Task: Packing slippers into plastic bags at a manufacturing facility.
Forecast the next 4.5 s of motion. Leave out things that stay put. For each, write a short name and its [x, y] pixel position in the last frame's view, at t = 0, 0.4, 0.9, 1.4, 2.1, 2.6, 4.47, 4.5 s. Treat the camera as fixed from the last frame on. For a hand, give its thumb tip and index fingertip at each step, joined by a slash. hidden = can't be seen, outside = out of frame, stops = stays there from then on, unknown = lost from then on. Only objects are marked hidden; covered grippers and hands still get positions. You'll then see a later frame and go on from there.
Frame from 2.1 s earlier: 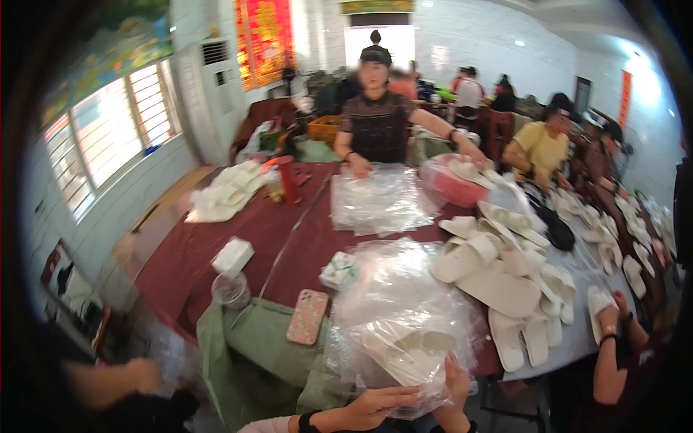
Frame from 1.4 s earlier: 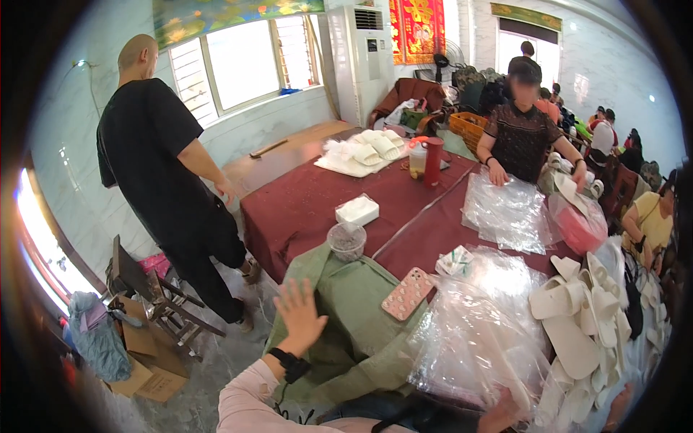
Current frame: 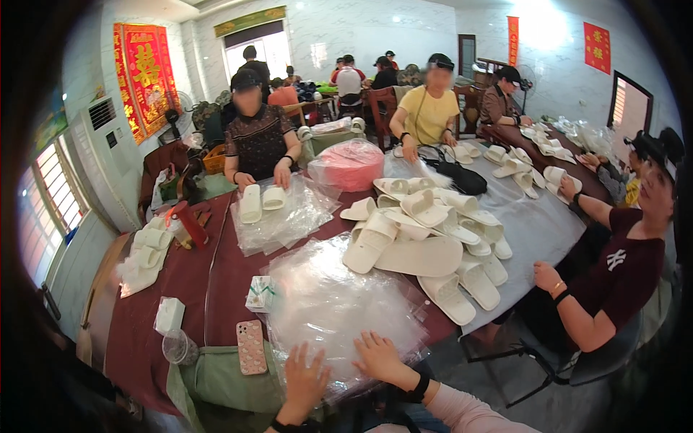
white slipper: [417, 257] [417, 257] [417, 257] [408, 240] [394, 216] [361, 305] [308, 331] [309, 330]
white slipper: hidden hidden hidden hidden hidden [368, 333] [380, 326] [381, 323]
left hand: [329, 370]/[322, 352] [351, 371]/[345, 353] [353, 369]/[347, 352] [353, 369]/[347, 352] [354, 369]/[348, 351] [340, 379]/[298, 346] [320, 363]/[314, 353] [319, 363]/[314, 353]
right hand: [355, 362]/[359, 340] [406, 309]/[416, 291] [429, 261]/[435, 258] [428, 236]/[431, 232] [440, 218]/[431, 215] [384, 285]/[379, 286] [355, 333]/[356, 322] [354, 333]/[353, 323]

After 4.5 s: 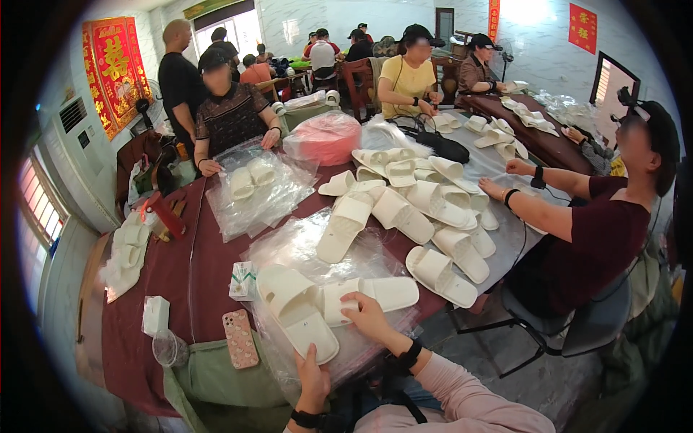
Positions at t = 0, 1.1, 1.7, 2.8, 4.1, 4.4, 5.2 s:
white slipper: [297, 312] [316, 313] stops
white slipper: [370, 298] [364, 284] stops
white slipper: [441, 276] [441, 276] [438, 272] [431, 149] [457, 177] stops
white slipper: [402, 215] [402, 215] [402, 215] [402, 215] [386, 222] [395, 216] [428, 250]
left hand: [311, 345]/[304, 335] [327, 348]/[319, 336] [330, 348]/[309, 334] [329, 349]/[308, 335] stops
right hand: [343, 311]/[342, 300] [332, 290]/[351, 265] [423, 267]/[442, 247] [435, 167]/[439, 150] [389, 251]/[382, 238] [398, 252]/[397, 241] [354, 251]/[350, 236]

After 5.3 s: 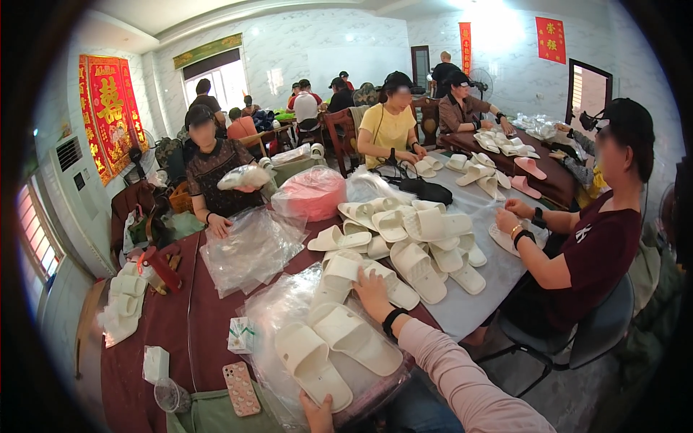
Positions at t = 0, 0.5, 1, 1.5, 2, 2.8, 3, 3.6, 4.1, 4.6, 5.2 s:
white slipper: [312, 366] [313, 366] [311, 365] [313, 363] [318, 364] [370, 427] [370, 430] [373, 432] [388, 410] [368, 400] [328, 365]
white slipper: [355, 338] [355, 338] [355, 338] [355, 338] [354, 331] [377, 398] [375, 400] [377, 401] [409, 368] [401, 362] [375, 343]
white slipper: [341, 273] [380, 277] [405, 274] stops
clear plastic bag: hidden hidden hidden hidden hidden [326, 336] [326, 336] [325, 338] [327, 347] [331, 350] [338, 347]
left hand: [331, 396]/[308, 387] [331, 397]/[306, 388] [330, 395]/[305, 390] [330, 396]/[307, 386] [334, 393]/[311, 384] [333, 405]/[322, 384] [332, 404]/[320, 386] [322, 389]/[317, 387] [318, 389]/[316, 387] [338, 396]/[338, 387] [370, 413]/[377, 404]
right hand: [358, 292]/[355, 282] [397, 274]/[399, 269] [419, 270]/[417, 265] [345, 364]/[334, 351] [318, 359]/[317, 343] [407, 430]/[383, 422] outside/[382, 423] outside/[389, 430] [397, 413]/[385, 398] [371, 400]/[380, 388] [353, 389]/[355, 379]

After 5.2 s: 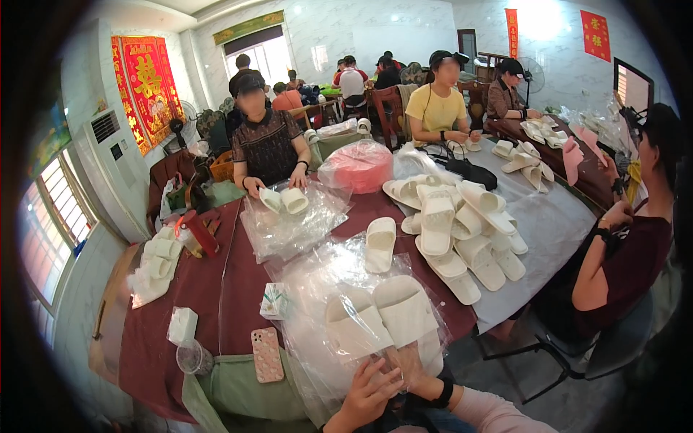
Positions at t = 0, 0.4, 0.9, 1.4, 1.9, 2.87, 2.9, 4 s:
white slipper: [360, 338] [357, 350] [357, 350] [363, 343] [343, 343] [334, 355] [333, 360] [341, 409]
white slipper: [409, 319] [402, 327] [397, 323] [405, 316] [389, 327] [377, 336] [375, 341] [368, 409]
clear plastic bag: [374, 319] [371, 326] [372, 331] [377, 328] [365, 330] [356, 347] [355, 351] [371, 413]
left hand: [394, 391]/[403, 382] [354, 365]/[321, 347] [354, 370]/[361, 367] [360, 376]/[365, 372] [331, 364]/[341, 360] [273, 375]/[295, 394] [270, 380]/[292, 398] outside/[390, 431]
right hand: [380, 365]/[384, 355] [372, 366]/[374, 352] [362, 344]/[373, 338] [369, 336]/[383, 327] [386, 379]/[388, 344] [418, 324]/[417, 322] [421, 330]/[420, 330] [413, 407]/[392, 393]

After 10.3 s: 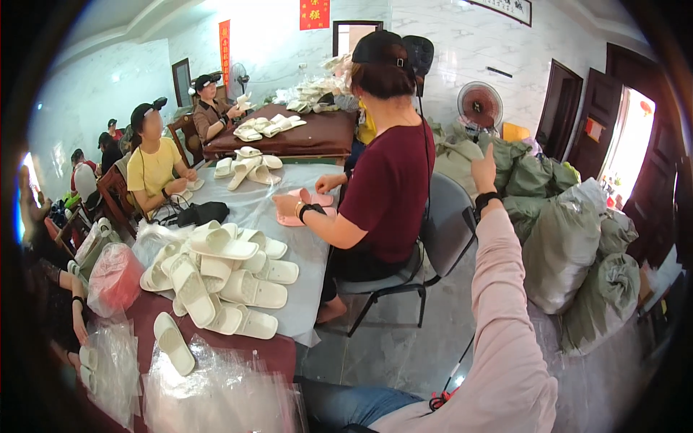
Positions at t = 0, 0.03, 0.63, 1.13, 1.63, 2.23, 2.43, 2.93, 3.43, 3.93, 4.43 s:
white slipper: [193, 292] [193, 292] [193, 292] [193, 292] [193, 292] [193, 292] [193, 292] [193, 292] [193, 292] [194, 291] [181, 324]
white slipper: [224, 244] [224, 244] [224, 244] [224, 244] [224, 244] [224, 244] [224, 244] [224, 244] [224, 244] [224, 244] [197, 287]
right hand: [476, 158]/[490, 142] [477, 160]/[492, 144] [374, 278]/[376, 274] [359, 287]/[352, 283] [347, 303]/[339, 302] [299, 365]/[281, 361] [285, 400]/[265, 395] [253, 381]/[240, 371] [213, 311]/[217, 291] [202, 301]/[212, 293] [214, 324]/[207, 315]

